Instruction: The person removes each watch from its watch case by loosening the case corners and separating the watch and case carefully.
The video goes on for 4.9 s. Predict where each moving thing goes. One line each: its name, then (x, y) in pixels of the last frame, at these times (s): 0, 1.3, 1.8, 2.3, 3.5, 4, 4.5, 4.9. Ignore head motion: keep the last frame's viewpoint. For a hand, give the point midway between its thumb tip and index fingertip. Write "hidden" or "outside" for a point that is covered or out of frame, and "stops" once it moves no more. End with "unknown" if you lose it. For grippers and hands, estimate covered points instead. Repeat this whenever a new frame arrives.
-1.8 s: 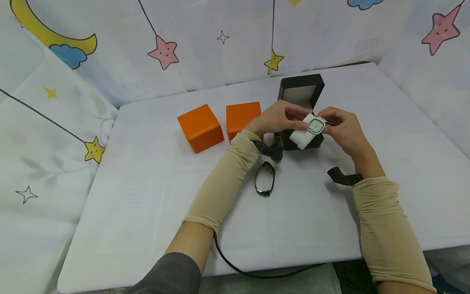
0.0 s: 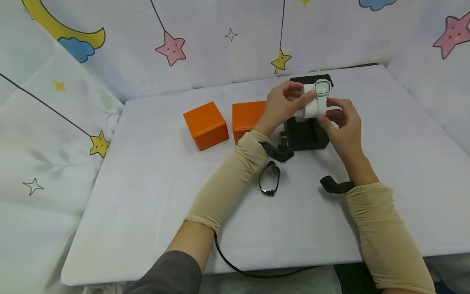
mint green watch: (322, 96) (324, 98) (320, 99) (317, 100) (349, 95) (347, 96) (343, 96) (342, 97)
white watch cushion: (311, 102) (314, 106) (310, 106) (307, 107) (310, 113) (310, 124) (312, 124) (311, 127)
left hand: (311, 92) (314, 94) (310, 95) (306, 96) (308, 103) (311, 114) (311, 114) (309, 119)
right hand: (324, 107) (329, 109) (324, 112) (323, 114) (342, 105) (341, 108) (339, 109) (338, 108)

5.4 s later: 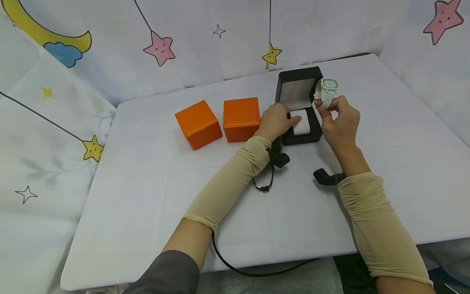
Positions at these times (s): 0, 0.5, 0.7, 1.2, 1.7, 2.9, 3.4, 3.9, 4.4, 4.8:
mint green watch: (327, 91) (325, 91) (320, 93) (304, 106) (300, 108) (294, 105) (296, 104) (297, 103) (299, 113) (302, 135)
left hand: (298, 114) (297, 117) (297, 114) (306, 84) (306, 96) (300, 92) (302, 94) (301, 94) (303, 105) (311, 128)
right hand: (324, 102) (323, 104) (320, 107) (308, 115) (303, 120) unknown

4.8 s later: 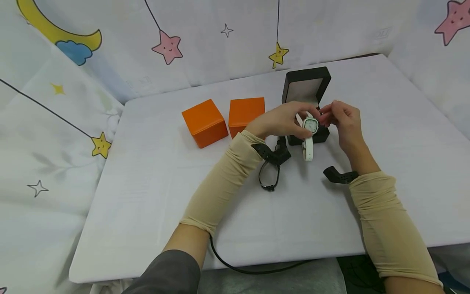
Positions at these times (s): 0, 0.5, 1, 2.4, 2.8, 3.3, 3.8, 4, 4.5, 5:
mint green watch: (308, 135) (308, 159) (303, 173) stops
left hand: (318, 129) (318, 151) (313, 166) (333, 120) (301, 76) (295, 72) (293, 75) (294, 76) (294, 82) unknown
right hand: (329, 107) (329, 107) (329, 107) (313, 125) (318, 124) stops

